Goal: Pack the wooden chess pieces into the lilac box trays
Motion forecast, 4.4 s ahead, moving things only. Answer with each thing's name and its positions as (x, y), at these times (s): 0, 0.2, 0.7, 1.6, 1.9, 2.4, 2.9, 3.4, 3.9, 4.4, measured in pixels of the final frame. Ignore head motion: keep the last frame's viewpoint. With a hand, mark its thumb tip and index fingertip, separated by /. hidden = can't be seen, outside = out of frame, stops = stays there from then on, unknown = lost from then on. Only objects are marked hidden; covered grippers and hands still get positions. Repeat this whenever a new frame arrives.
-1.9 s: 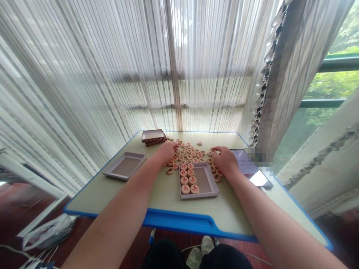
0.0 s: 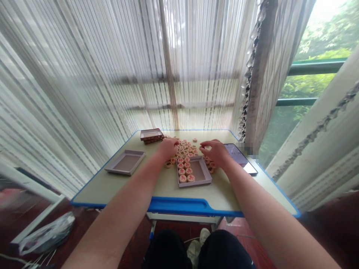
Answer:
round wooden chess piece: (203, 147) (197, 160) (196, 159) (199, 159) hidden hidden hidden hidden (199, 160) (199, 160)
round wooden chess piece: hidden hidden hidden hidden hidden hidden hidden (182, 144) (192, 144) (195, 146)
left hand: (176, 145)/(179, 145) (180, 146)/(183, 146) (187, 146)/(184, 146) (183, 146)/(181, 148) (181, 146)/(181, 146) (182, 144)/(184, 142) (182, 146)/(182, 146) (184, 145)/(182, 143) (193, 145)/(191, 139) (193, 144)/(192, 140)
right hand: (201, 149)/(199, 146) (198, 164)/(195, 162) (199, 165)/(195, 163) (200, 162)/(196, 160) (200, 162)/(197, 158) (198, 156)/(197, 153) (197, 154)/(195, 153) (199, 153)/(196, 152) (198, 150)/(195, 143) (197, 150)/(196, 146)

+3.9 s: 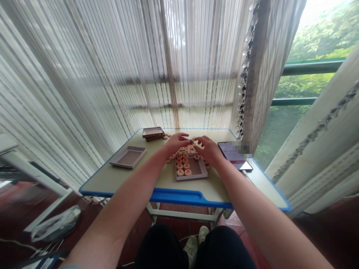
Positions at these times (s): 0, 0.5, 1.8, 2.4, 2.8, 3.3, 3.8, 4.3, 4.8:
round wooden chess piece: (191, 141) (193, 143) (197, 160) stops
left hand: (191, 141)/(190, 136) (191, 141)/(190, 138) (182, 143)/(182, 142) (178, 142)/(179, 141) (166, 142)/(170, 138) (166, 140)/(169, 139) (180, 139)/(179, 136) (176, 141)/(177, 140) (178, 143)/(178, 144)
right hand: (195, 146)/(193, 140) (195, 147)/(194, 143) (199, 164)/(196, 161) (198, 163)/(196, 160) (205, 145)/(205, 143) (202, 143)/(200, 142) (205, 144)/(202, 143) (203, 143)/(200, 144) (202, 144)/(200, 145)

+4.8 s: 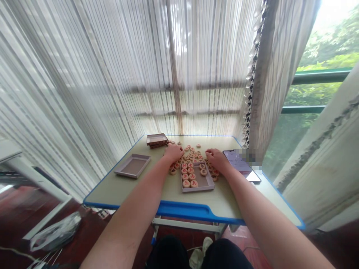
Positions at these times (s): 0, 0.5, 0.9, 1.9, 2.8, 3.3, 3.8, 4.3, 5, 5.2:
left hand: (183, 151)/(182, 151) (185, 148)/(186, 145) (190, 148)/(188, 147) (186, 147)/(185, 145) (184, 149)/(184, 144) (183, 153)/(183, 150) (186, 153)/(187, 149) (181, 151)/(177, 148) (176, 151)/(177, 151) (177, 151)/(177, 151)
right hand: (207, 153)/(205, 153) (206, 154)/(205, 153) (203, 155)/(202, 153) (204, 160)/(204, 157) (208, 161)/(205, 157) (215, 159)/(214, 155) (206, 162)/(207, 159) (214, 157)/(211, 154) (209, 160)/(206, 159) (211, 159)/(206, 156)

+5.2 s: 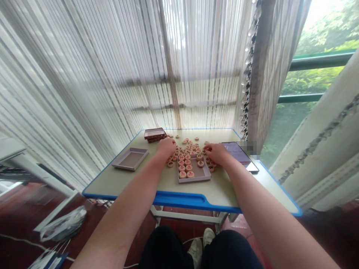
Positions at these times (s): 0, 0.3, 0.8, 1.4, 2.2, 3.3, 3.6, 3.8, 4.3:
round wooden chess piece: (206, 151) (206, 151) (202, 157) (201, 159) stops
left hand: (175, 144)/(175, 144) (176, 144)/(175, 145) (177, 145)/(176, 145) (178, 145)/(176, 145) (179, 144)/(176, 143) (171, 147)/(175, 144) (172, 146)/(176, 144) (174, 145)/(177, 144) (181, 142)/(185, 140)
right hand: (208, 151)/(204, 149) (203, 152)/(204, 150) (202, 160)/(203, 156) (202, 164)/(201, 160) (198, 164)/(197, 154) (210, 149)/(207, 147) (202, 150)/(198, 152) (203, 151)/(199, 153) (203, 147)/(198, 143)

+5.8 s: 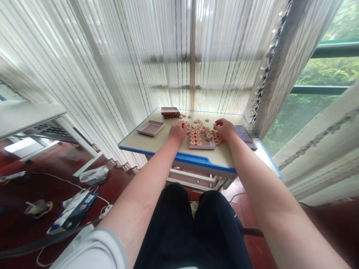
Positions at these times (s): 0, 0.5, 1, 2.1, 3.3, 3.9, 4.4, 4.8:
left hand: (186, 124)/(185, 127) (192, 130)/(189, 127) (197, 148)/(194, 125) (195, 146)/(192, 127) (195, 145)/(192, 127) (195, 145)/(193, 128) (196, 145)/(193, 128) (195, 145)/(190, 124)
right hand: (216, 127)/(216, 123) (217, 130)/(216, 127) (216, 133)/(214, 132) (205, 142)/(202, 141) (207, 141)/(206, 138) (208, 134)/(207, 132) (208, 133)/(208, 132) (228, 128)/(226, 124)

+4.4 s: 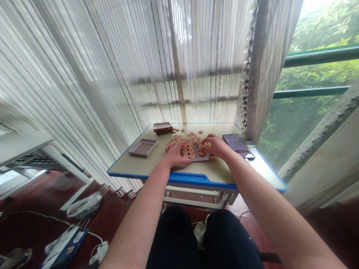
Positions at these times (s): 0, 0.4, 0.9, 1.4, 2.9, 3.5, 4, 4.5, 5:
left hand: (191, 161)/(186, 142) (191, 161)/(183, 138) (190, 160)/(185, 140) (178, 129)/(181, 126) (192, 133)/(195, 140) (192, 134)/(194, 140) (191, 135)/(190, 138) unknown
right hand: (202, 146)/(203, 145) (222, 138)/(219, 134) (219, 139)/(217, 134) (220, 141)/(215, 135) (210, 138)/(207, 138) (207, 138)/(207, 139) stops

